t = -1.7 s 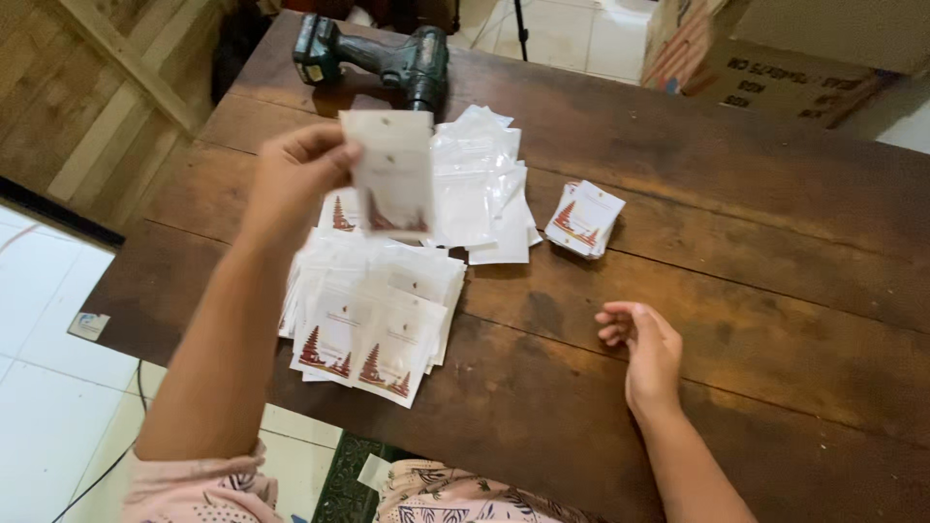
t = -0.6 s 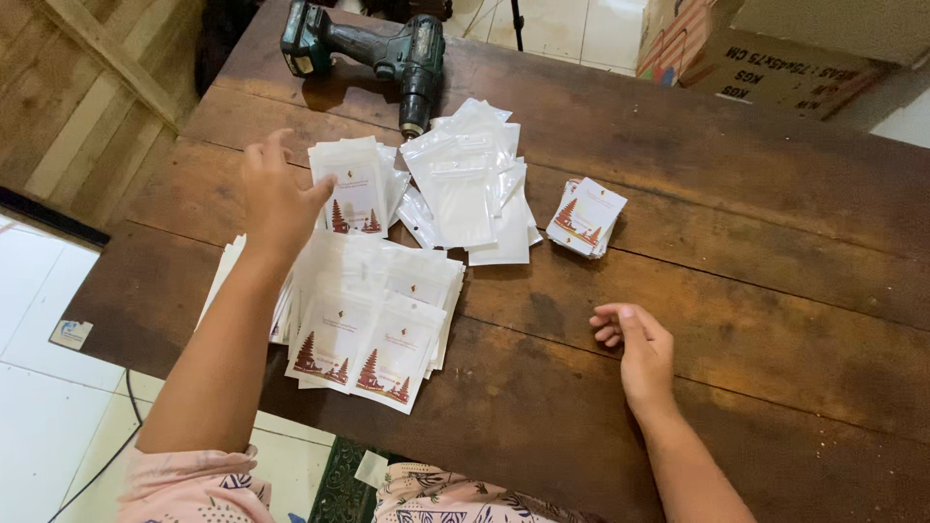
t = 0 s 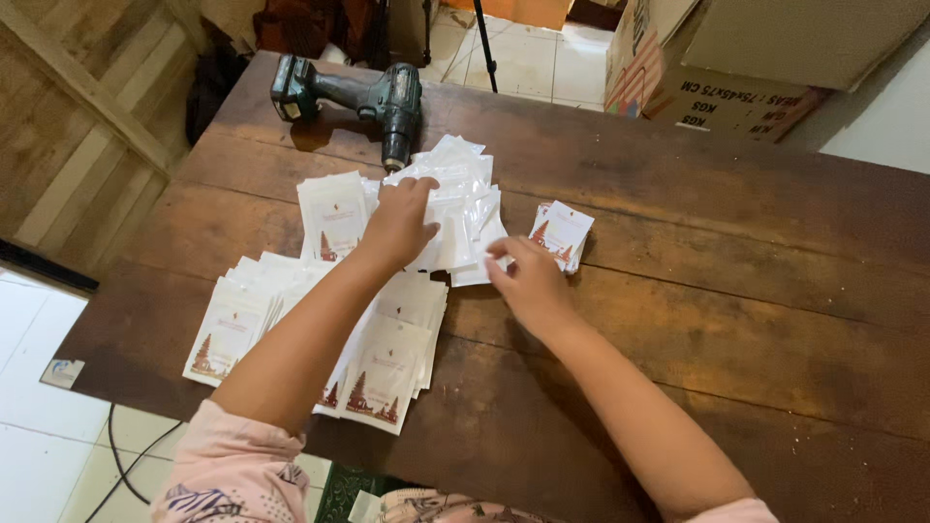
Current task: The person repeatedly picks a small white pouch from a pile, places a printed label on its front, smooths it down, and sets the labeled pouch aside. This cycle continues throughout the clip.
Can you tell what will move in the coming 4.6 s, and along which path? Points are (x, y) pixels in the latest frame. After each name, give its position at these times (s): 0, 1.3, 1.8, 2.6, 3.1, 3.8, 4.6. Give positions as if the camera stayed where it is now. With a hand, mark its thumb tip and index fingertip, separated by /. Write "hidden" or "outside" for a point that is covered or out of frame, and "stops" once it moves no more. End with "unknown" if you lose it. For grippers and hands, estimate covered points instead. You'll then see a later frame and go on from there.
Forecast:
small white zip pouch: (440, 215) (513, 245) (587, 334) (581, 351) stops
left hand: (430, 227)/(432, 186) (490, 216)/(490, 185) (542, 262)/(573, 264) (558, 272)/(622, 307) (572, 273)/(617, 308) (570, 284)/(615, 304) (563, 284)/(601, 303)
right hand: (486, 263)/(488, 256) (542, 240)/(546, 227) (613, 313)/(616, 301) (599, 325)/(610, 324) (595, 326)/(624, 323) (594, 320)/(603, 318) (600, 323)/(608, 326)

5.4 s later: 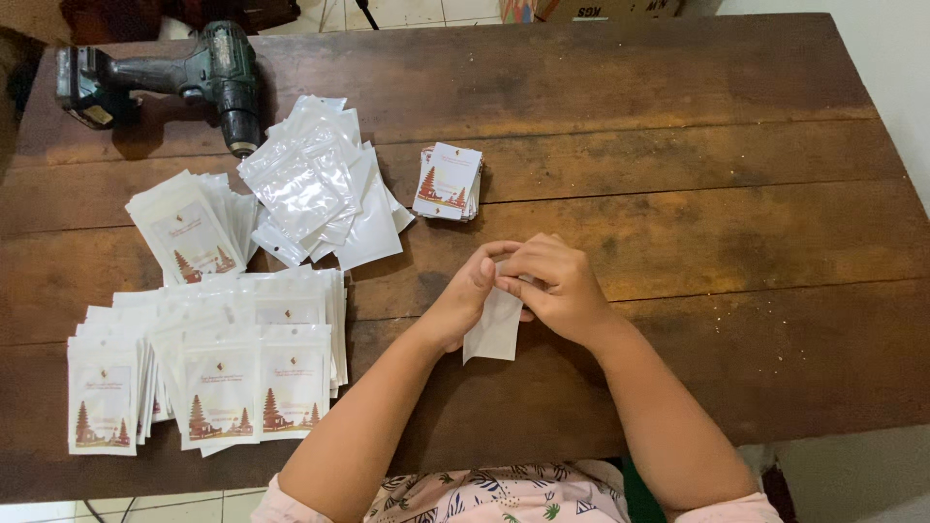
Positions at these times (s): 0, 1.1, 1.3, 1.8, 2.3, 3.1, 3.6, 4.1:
small white zip pouch: (496, 309) (492, 313) (489, 316) (478, 312) (480, 313) (479, 310) (480, 316) (481, 323)
temple-print label card: (448, 177) (448, 177) (448, 177) (448, 177) (449, 177) (487, 147) (517, 220) (519, 245)
left hand: (491, 255)/(523, 242) (492, 261)/(515, 249) (469, 240)/(518, 252) (469, 238)/(497, 252) (460, 239)/(500, 245) (459, 237)/(499, 244) (466, 239)/(504, 250) (477, 237)/(527, 269)
right hand: (493, 280)/(493, 280) (499, 278)/(506, 285) (487, 271)/(494, 280) (463, 246)/(459, 248) (449, 183)/(464, 148) (493, 149)/(502, 140) (519, 228)/(530, 196) (518, 252)/(520, 219)

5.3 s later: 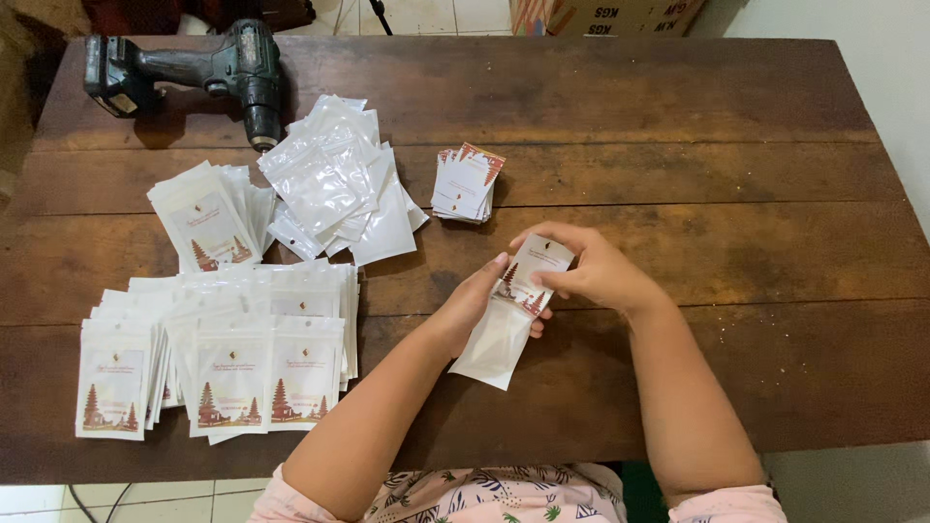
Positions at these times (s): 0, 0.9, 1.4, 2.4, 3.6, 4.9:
small white zip pouch: (497, 336) (500, 325) (499, 315) (498, 313) (492, 295) (497, 291)
temple-print label card: (532, 276) (511, 277) (496, 270) (497, 301) stops
left hand: (510, 255)/(541, 265) (503, 242)/(525, 258) (480, 234)/(533, 247) (467, 239)/(508, 235) (454, 227)/(492, 222) (500, 245)/(485, 259)
right hand: (528, 280)/(513, 239) (511, 260)/(506, 233) (534, 226)/(505, 225) (503, 260)/(493, 261) (521, 232)/(512, 237) (522, 243)/(511, 273)

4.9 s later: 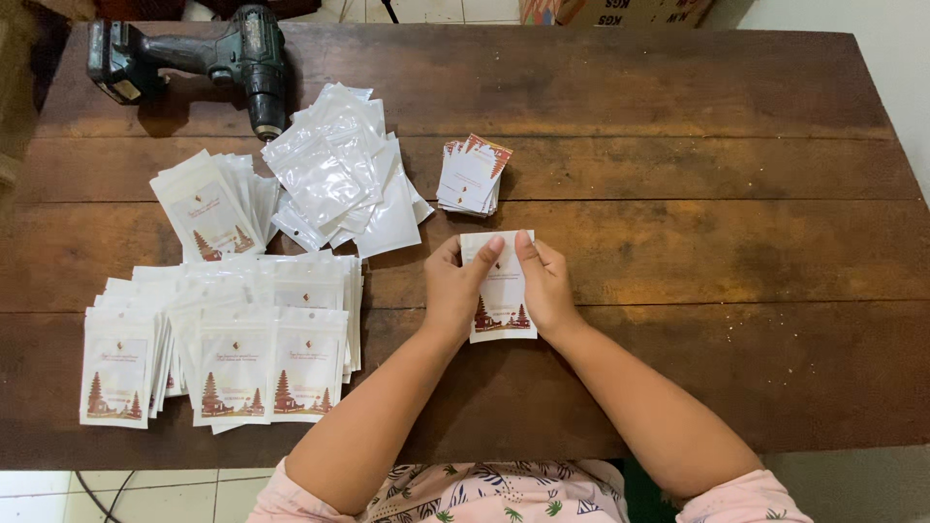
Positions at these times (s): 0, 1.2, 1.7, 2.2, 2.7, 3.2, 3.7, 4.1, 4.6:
small white zip pouch: (500, 286) (509, 280) (230, 199) (195, 209) (211, 210) stops
temple-print label card: (500, 295) (510, 289) (239, 211) (200, 218) (215, 221) stops
small white zip pouch: (318, 169) (318, 169) (318, 169) (318, 169) (318, 169) (318, 169) (318, 169) (330, 178) (340, 170)
left hand: (504, 239)/(488, 253) (482, 230)/(478, 234) (156, 166)/(160, 174) (145, 167)/(141, 168) (197, 196)/(156, 172) (186, 199)/(131, 161) (276, 169)/(277, 151) (290, 185)/(294, 165) (297, 153)/(294, 113)
right hand: (526, 238)/(514, 268) (548, 212)/(531, 231) (525, 229)/(506, 253) (532, 227)/(511, 249) (528, 230)/(508, 252) (523, 232)/(503, 251) (357, 202)/(358, 198) (334, 208)/(350, 153) (360, 171)/(358, 169)

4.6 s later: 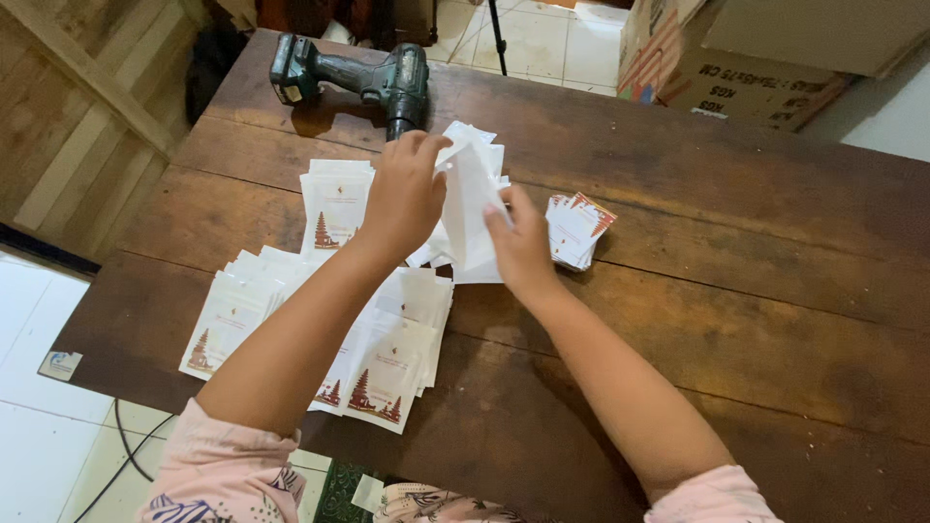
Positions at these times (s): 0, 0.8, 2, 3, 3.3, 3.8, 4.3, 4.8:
small white zip pouch: (468, 200) (593, 319) (586, 346) (590, 353) (588, 357) (584, 355) (587, 358) (583, 364)
left hand: (435, 178)/(445, 144) (554, 255)/(602, 274) (574, 265)/(622, 287) (577, 273)/(614, 293) (600, 296)/(614, 291) (597, 286)/(611, 289) (600, 295)/(623, 303) (602, 295)/(621, 301)
right hand: (487, 206)/(484, 203) (607, 338)/(626, 316) (606, 298)/(610, 283) (605, 313)/(611, 312) (602, 313)/(607, 311) (607, 321)/(613, 322) (591, 340)/(604, 336) (601, 342)/(604, 330)

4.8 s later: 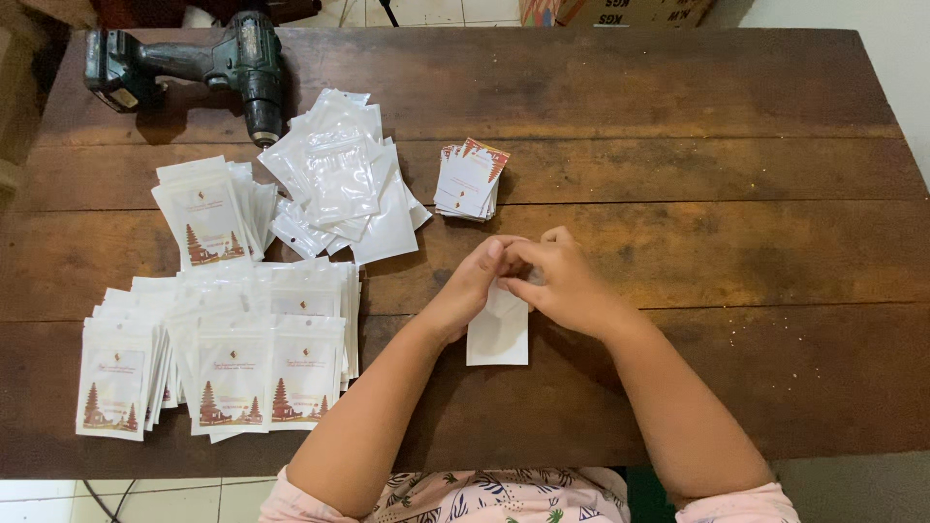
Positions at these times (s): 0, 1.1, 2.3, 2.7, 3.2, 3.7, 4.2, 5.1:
small white zip pouch: (497, 312) (496, 319) (488, 307) (488, 302) (487, 303) (489, 306) (491, 310) (490, 337)
temple-print label card: (474, 176) (474, 176) (471, 176) (465, 174) (467, 153) (531, 211) (536, 201) (538, 262)
left hand: (500, 238)/(524, 239) (482, 234)/(520, 253) (469, 225)/(513, 232) (466, 220)/(511, 228) (468, 223)/(511, 231) (472, 225)/(513, 235) (479, 229)/(518, 242) (507, 246)/(539, 283)
right hand: (506, 286)/(507, 274) (488, 279)/(487, 272) (482, 173)/(480, 139) (471, 184)/(469, 137) (480, 143)/(478, 126) (532, 230)/(557, 174) (534, 214)/(550, 198) (540, 279)/(533, 253)

